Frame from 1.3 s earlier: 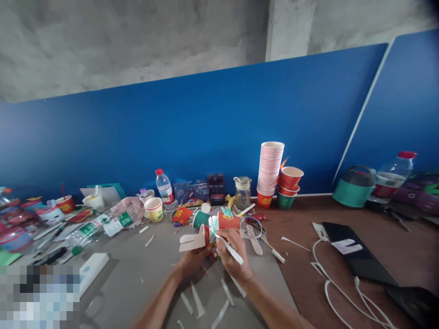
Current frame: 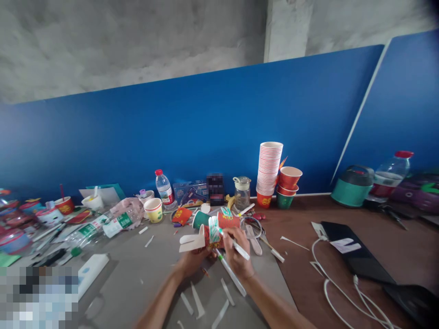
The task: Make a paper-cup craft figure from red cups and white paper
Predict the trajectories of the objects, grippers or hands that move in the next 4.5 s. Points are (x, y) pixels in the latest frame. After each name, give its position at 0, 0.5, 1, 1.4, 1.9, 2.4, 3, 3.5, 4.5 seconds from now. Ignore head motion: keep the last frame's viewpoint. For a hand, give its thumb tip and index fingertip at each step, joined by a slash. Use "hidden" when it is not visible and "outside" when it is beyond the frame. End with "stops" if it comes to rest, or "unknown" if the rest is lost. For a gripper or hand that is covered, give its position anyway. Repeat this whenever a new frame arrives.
red paper cup figure with white ears and wing: (214, 235) (214, 235) (215, 234) (212, 235) (211, 235) (209, 239) (208, 246) (213, 270) (213, 269)
white marker with teal tip: (237, 246) (238, 245) (238, 242) (238, 242) (233, 249) (230, 254) (241, 243) (249, 232) (238, 242)
left hand: (212, 247)/(213, 254) (211, 246)/(213, 254) (210, 246)/(212, 253) (207, 245)/(211, 253) (202, 241)/(204, 241) (197, 231)/(202, 234) (199, 233)/(200, 243) (209, 249)/(210, 252) (210, 247)/(212, 255)
right hand: (227, 234)/(222, 239) (229, 232)/(225, 243) (230, 231)/(227, 231) (231, 232)/(227, 224) (226, 238)/(222, 230) (221, 242)/(218, 233) (235, 229)/(230, 224) (243, 221)/(234, 226) (226, 231)/(223, 239)

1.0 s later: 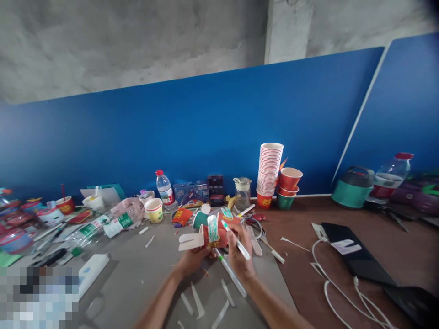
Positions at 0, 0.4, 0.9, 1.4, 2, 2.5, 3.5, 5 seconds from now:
red paper cup figure with white ears and wing: (215, 235) (212, 236) (211, 236) (209, 239) (208, 247) (213, 271) stops
white marker with teal tip: (238, 243) (238, 243) (233, 249) (230, 254) (241, 243) (250, 233) (238, 243) hidden
left hand: (211, 246)/(212, 254) (207, 245)/(211, 253) (202, 241)/(204, 242) (197, 232)/(202, 234) (199, 233)/(200, 244) (209, 249)/(210, 252) (210, 248)/(212, 256) (211, 248)/(213, 255)
right hand: (230, 232)/(227, 232) (232, 233)/(227, 225) (226, 239)/(222, 230) (222, 242)/(218, 234) (235, 229)/(230, 224) (244, 221)/(234, 227) (226, 232)/(223, 239) unknown

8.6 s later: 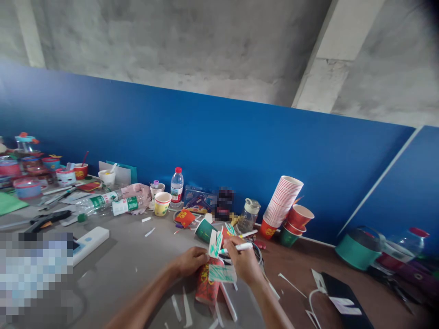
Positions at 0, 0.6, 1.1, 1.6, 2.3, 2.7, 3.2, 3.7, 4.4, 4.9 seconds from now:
red paper cup figure with white ears and wing: (208, 281) (208, 281) (208, 282) (209, 282) (209, 282) (209, 282) (209, 282) (209, 282) (209, 282) (212, 256)
white marker with teal tip: (238, 248) (237, 248) (236, 249) (234, 250) (235, 246) (233, 244) (234, 244) (232, 243) (238, 243) (250, 234)
left hand: (212, 258)/(207, 268) (212, 259)/(207, 267) (212, 258)/(207, 268) (212, 258)/(209, 267) (212, 259)/(209, 267) (211, 259)/(209, 267) (211, 258)/(209, 267) (212, 258)/(209, 267) (212, 259)/(207, 268) (206, 242)/(206, 252)
right hand: (226, 240)/(230, 255) (223, 240)/(226, 254) (223, 241)/(226, 256) (221, 243)/(220, 254) (223, 239)/(220, 242) (223, 239)/(219, 239) (220, 237)/(217, 240) (220, 239)/(218, 239) (222, 237)/(219, 239) (242, 225)/(238, 219)

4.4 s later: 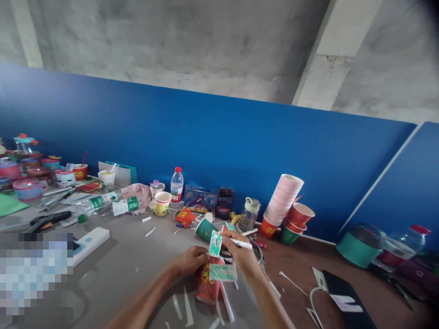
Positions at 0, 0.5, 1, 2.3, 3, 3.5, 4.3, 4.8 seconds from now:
red paper cup figure with white ears and wing: (209, 281) (212, 256) (214, 238) (213, 230) (193, 215) (183, 213) (189, 218) (189, 218)
white marker with teal tip: (238, 242) (250, 233) (234, 241) hidden (234, 243) (201, 271) (208, 266) (237, 245)
left hand: (212, 258)/(207, 267) (206, 241)/(206, 251) (202, 233)/(204, 238) (203, 234)/(202, 233) (183, 220)/(181, 222) (176, 218)/(174, 220) (178, 222)/(176, 225) (180, 225)/(181, 223)
right hand: (222, 236)/(220, 238) (242, 224)/(238, 218) (222, 243)/(225, 225) unknown

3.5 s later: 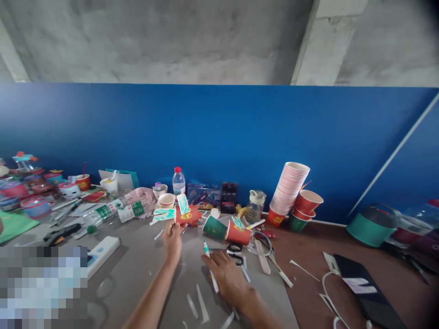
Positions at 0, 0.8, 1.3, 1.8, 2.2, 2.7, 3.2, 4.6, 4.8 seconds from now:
white marker with teal tip: (211, 270) (218, 264) (244, 241) (259, 230) (280, 260) (244, 264) (250, 267) (245, 254) (245, 254)
left hand: (181, 221)/(180, 222) (184, 224)/(183, 227) (186, 227)/(187, 223) (182, 229)/(178, 221) (191, 228)/(189, 228) (202, 235)/(202, 241) (204, 236)/(205, 243) (206, 241)/(212, 237) (206, 239)/(210, 238)
right hand: (214, 274)/(201, 259) (215, 269)/(207, 252) (240, 241)/(243, 225) (252, 230)/(260, 214) (273, 262)/(273, 243) (247, 270)/(238, 247) (245, 267)/(241, 251) (249, 265)/(245, 239) (248, 265)/(245, 240)

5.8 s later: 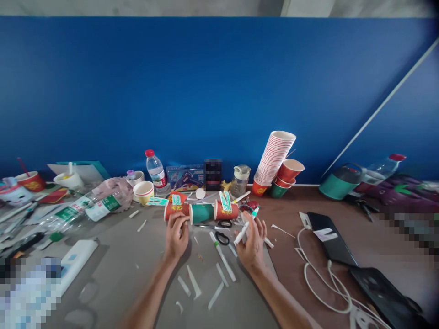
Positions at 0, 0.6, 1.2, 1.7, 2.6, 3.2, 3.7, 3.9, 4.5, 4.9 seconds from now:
red paper cup figure with white ears and wing: (176, 209) (157, 212) stops
white marker with teal tip: (245, 228) (245, 231) (208, 224) (194, 215) (189, 216) (191, 216) stops
red paper cup with green-striped paper wing: (226, 210) (226, 210) (226, 210) (226, 210) (205, 216) stops
left hand: (185, 222)/(190, 220) (201, 231)/(203, 238) (209, 236)/(209, 240) (197, 227)/(197, 225) (194, 226)/(194, 223) (194, 226)/(195, 223) (194, 226)/(195, 228) (195, 227)/(196, 226) stops
right hand: (238, 230)/(247, 214) (245, 232)/(243, 216) (228, 244)/(216, 234) (240, 230)/(236, 209) (213, 226)/(209, 211) (238, 212)/(233, 209) (225, 204)/(223, 207) (227, 200)/(224, 195) (239, 225)/(230, 223) (247, 225)/(243, 224)

